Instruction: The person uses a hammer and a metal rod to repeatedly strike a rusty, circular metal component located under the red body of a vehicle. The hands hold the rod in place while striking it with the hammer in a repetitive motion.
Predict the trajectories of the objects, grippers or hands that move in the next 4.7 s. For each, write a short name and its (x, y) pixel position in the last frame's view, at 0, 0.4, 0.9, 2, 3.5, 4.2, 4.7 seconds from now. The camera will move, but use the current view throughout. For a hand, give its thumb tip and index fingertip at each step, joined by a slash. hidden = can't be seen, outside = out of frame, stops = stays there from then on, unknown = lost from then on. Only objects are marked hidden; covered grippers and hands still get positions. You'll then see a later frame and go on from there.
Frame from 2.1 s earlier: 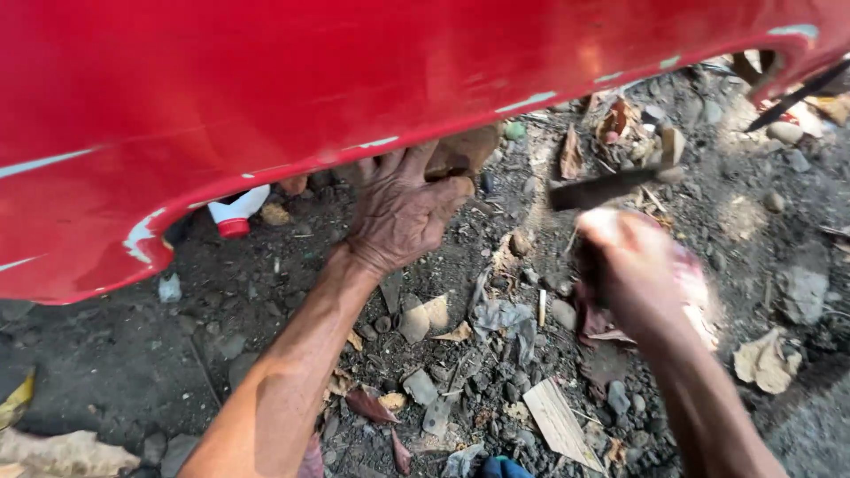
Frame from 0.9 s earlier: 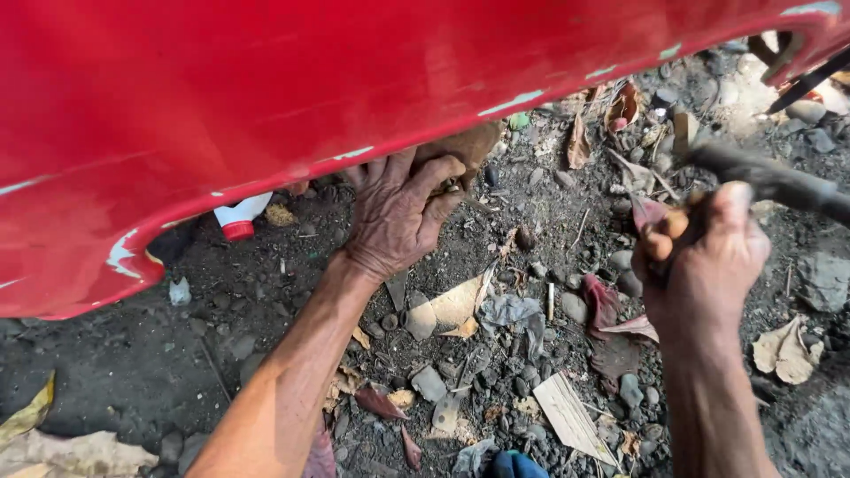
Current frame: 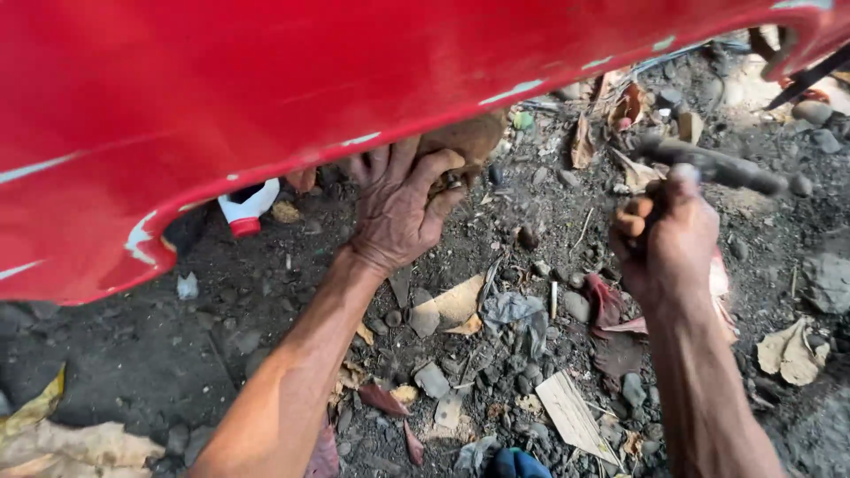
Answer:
hammer: (707, 166) (621, 183) (510, 268) (470, 312) (648, 134) (663, 160) (603, 152)
thin metal rod: hidden hidden hidden (511, 172) hidden (500, 195) (487, 187)
right hand: (672, 167)/(655, 196) (604, 189)/(595, 210) (495, 284)/(517, 287) (557, 170)/(572, 153) (660, 200)/(643, 205) (614, 183)/(599, 209) (589, 177)/(577, 205)

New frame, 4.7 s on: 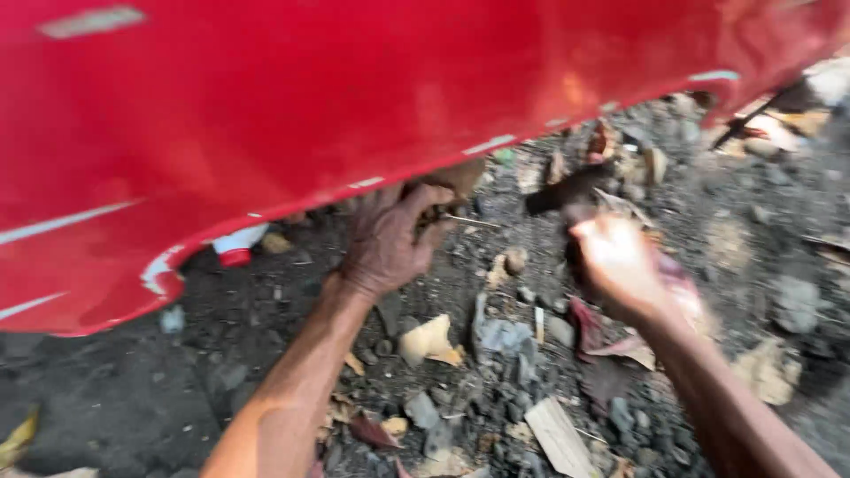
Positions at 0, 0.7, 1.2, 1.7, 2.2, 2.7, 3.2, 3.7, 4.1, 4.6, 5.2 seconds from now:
hammer: (574, 190) (520, 220) (572, 214) (605, 200) (608, 225) (474, 323) (472, 338) (472, 338) (472, 338) (460, 328) (517, 290)
thin metal rod: (471, 222) hidden hidden hidden hidden hidden hidden (482, 215) (475, 213) (502, 208) (500, 212)
left hand: (446, 220)/(444, 194) (458, 219)/(453, 197) (460, 225)/(454, 197) (462, 225)/(455, 198) (461, 226)/(453, 201) (464, 230)/(458, 207) (464, 241)/(463, 190) (463, 228)/(463, 202) (461, 223)/(462, 195) (463, 219)/(467, 213) (464, 224)/(462, 193)
right hand: (563, 211)/(554, 236) (533, 234)/(531, 273) (565, 230)/(555, 252) (597, 210)/(575, 238) (586, 232)/(558, 257) (475, 327)/(498, 323) (476, 256)/(469, 254) (511, 203)/(518, 202) (507, 208)/(510, 204) (470, 356)/(484, 330) (512, 323)/(517, 308)

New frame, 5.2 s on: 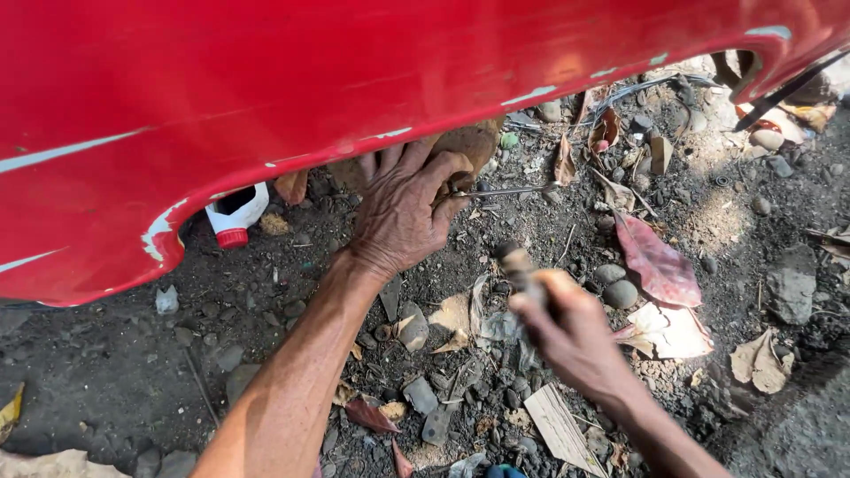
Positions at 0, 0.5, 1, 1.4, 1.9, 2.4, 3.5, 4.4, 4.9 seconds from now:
hammer: (521, 272) (651, 146) (598, 178) (662, 162) (534, 203) (621, 185) (505, 219) (470, 339) (470, 339)
thin metal rod: (505, 193) (489, 200) (497, 213) (483, 202) hidden hidden hidden hidden (486, 214)
left hand: (467, 204)/(466, 172) (460, 206)/(459, 174) (462, 212)/(463, 180) (466, 208)/(469, 174) (471, 213)/(470, 179) (471, 215)/(473, 181) (474, 209)/(463, 182) (472, 217)/(473, 186) (474, 218)/(486, 162)
right hand: (511, 306)/(517, 291) (618, 195)/(620, 178) (572, 216)/(579, 224) (601, 206)/(586, 229) (538, 224)/(538, 256) (604, 217)/(591, 230) (506, 235)/(499, 261) (455, 265)/(470, 245) (511, 230)/(513, 228)

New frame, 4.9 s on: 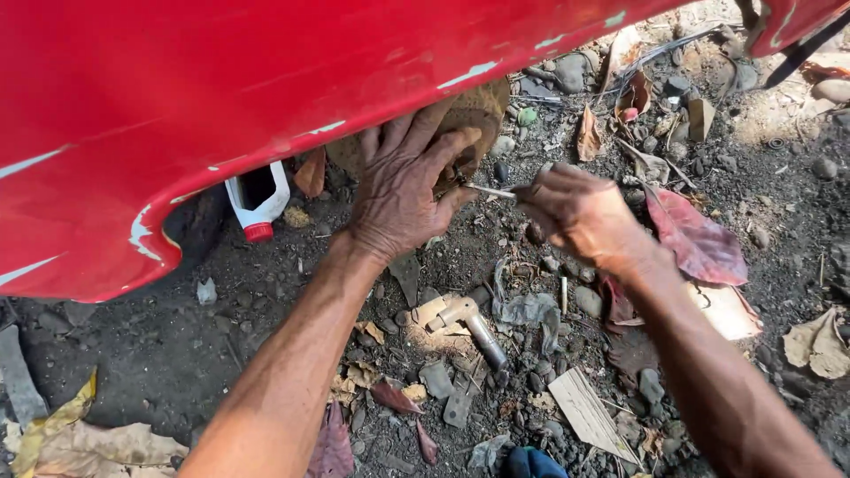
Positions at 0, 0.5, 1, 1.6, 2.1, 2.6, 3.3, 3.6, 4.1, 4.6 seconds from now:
hammer: (469, 317) (469, 317) (469, 317) (468, 311) (569, 182) (575, 148) (597, 143) (604, 150) (692, 166) (554, 158)
thin metal rod: (491, 191) (505, 156) (528, 161) (519, 159) (515, 164) (518, 188) (496, 190) (499, 187) (504, 183) (489, 193)
left hand: (475, 196)/(480, 135) (477, 190)/(443, 88) (475, 189)/(461, 99) (475, 185)/(469, 151) (473, 183)/(471, 156) (468, 194)/(471, 168) (469, 195)/(471, 169) (467, 192)/(466, 166) (477, 187)/(478, 158) (460, 188)/(470, 159)
right hand: (518, 207)/(522, 204) (526, 159)/(544, 151) (540, 247)/(548, 248) (497, 345)/(503, 306) (586, 212)/(584, 204) (584, 181)/(618, 200) (604, 178)/(600, 206) (584, 186)/(590, 225) (644, 188)/(626, 207) (573, 171)/(573, 208)

